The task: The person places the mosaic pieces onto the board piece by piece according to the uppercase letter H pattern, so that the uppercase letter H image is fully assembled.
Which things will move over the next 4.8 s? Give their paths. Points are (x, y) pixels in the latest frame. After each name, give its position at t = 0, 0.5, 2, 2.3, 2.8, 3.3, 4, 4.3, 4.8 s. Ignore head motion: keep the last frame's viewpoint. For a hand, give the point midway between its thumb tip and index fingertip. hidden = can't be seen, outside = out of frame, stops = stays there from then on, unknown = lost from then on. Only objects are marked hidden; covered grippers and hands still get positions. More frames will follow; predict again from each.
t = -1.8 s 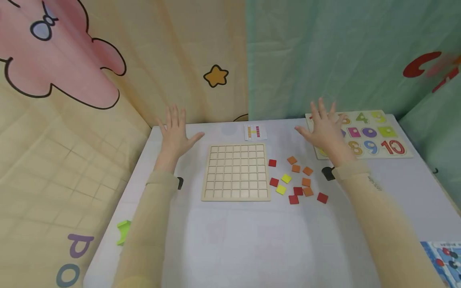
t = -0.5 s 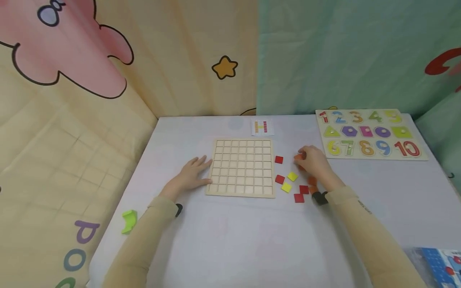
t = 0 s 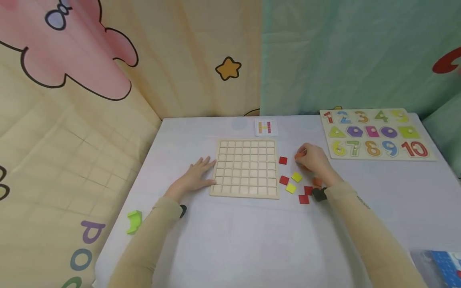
orange square tile: (300, 154) (243, 148) (232, 151) stops
orange square tile: (307, 167) (307, 167) (307, 167) (307, 167) (307, 167) (308, 167) (307, 166) (289, 159) (242, 156)
right hand: (295, 156) (241, 147) (228, 152) (242, 148) (301, 155) (305, 165) (303, 168) (288, 157) (241, 154)

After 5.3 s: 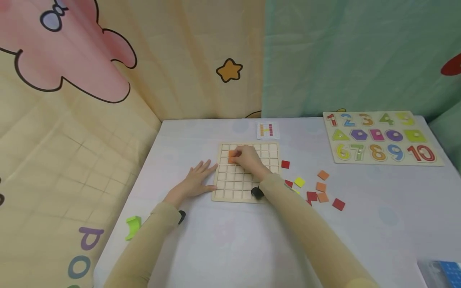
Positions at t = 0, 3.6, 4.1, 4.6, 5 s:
orange square tile: (323, 175) (293, 167) (249, 168) (232, 166) (232, 168)
right hand: (229, 158) (291, 166) (246, 167) (230, 163) (230, 166)

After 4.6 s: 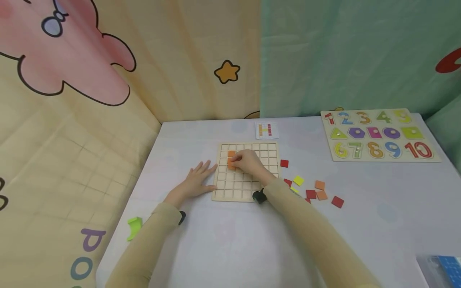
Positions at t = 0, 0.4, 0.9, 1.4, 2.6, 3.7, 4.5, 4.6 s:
orange square tile: (320, 185) (320, 185) (320, 185) (320, 185) (320, 185) (320, 185) (280, 171) (270, 173)
right hand: (229, 164) (229, 167) (229, 168) (233, 168) (315, 177) (318, 185) (278, 173) (268, 174)

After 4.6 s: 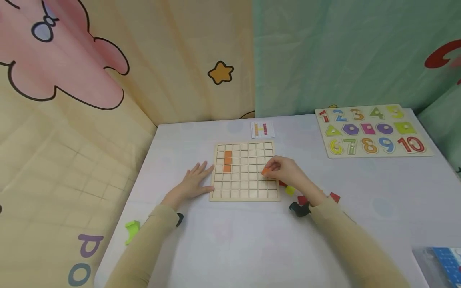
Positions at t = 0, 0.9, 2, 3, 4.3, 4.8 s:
orange square tile: (266, 172) (227, 175) stops
right hand: (264, 173) (223, 175) (232, 174) (316, 178) (318, 192) (317, 194)

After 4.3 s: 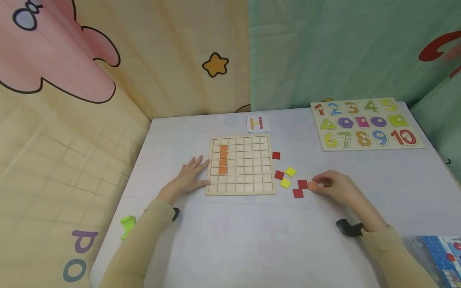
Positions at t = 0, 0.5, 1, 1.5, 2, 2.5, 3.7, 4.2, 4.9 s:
orange square tile: (313, 186) (313, 187) (290, 176) (238, 179) (222, 176) stops
right hand: (314, 185) (313, 188) (290, 178) (237, 179) (219, 176) (219, 179) (255, 175) (294, 171) (290, 173)

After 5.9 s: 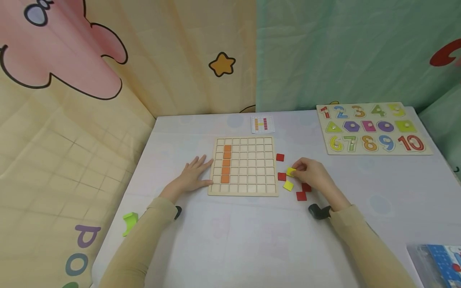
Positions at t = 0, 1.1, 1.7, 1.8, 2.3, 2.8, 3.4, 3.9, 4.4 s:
yellow square tile: (291, 172) (234, 163) stops
right hand: (291, 172) (233, 161) (234, 162) (234, 162) (258, 161) (286, 179) (286, 186) stops

